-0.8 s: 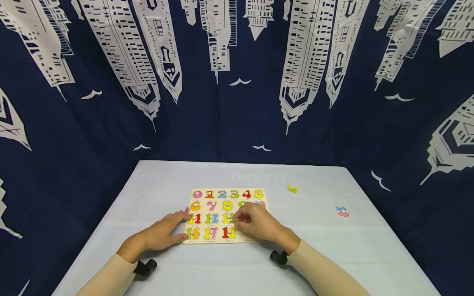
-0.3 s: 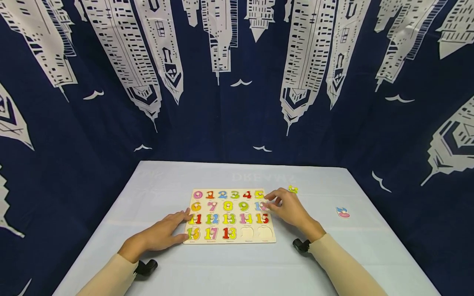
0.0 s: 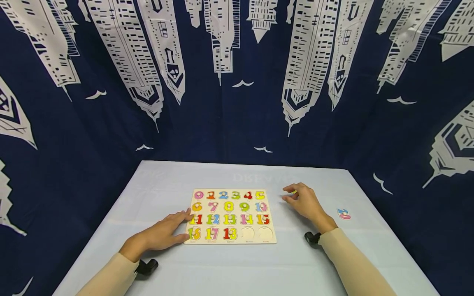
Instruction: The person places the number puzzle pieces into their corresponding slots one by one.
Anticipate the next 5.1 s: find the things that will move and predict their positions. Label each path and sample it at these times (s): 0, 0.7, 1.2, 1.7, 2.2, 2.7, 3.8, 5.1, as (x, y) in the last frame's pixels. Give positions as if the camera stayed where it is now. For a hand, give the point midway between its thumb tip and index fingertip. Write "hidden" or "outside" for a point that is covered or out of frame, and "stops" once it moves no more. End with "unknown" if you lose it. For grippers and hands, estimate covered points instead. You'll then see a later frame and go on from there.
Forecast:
yellow-green number 19 puzzle piece: (295, 192) (294, 191) (292, 193) (286, 197) (271, 209) (253, 227) (248, 234) (249, 233)
right hand: (288, 194) (298, 191) (297, 194) (293, 197) (278, 209) (259, 228) (257, 231) (349, 211)

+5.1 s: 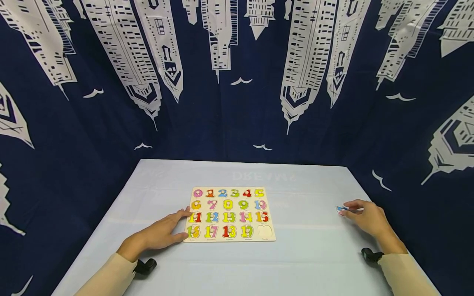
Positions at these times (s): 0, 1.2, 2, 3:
blue-pink number 20 puzzle piece: (343, 210) (337, 209) (283, 216) (264, 231)
right hand: (348, 209) (344, 210) (289, 218) (270, 232)

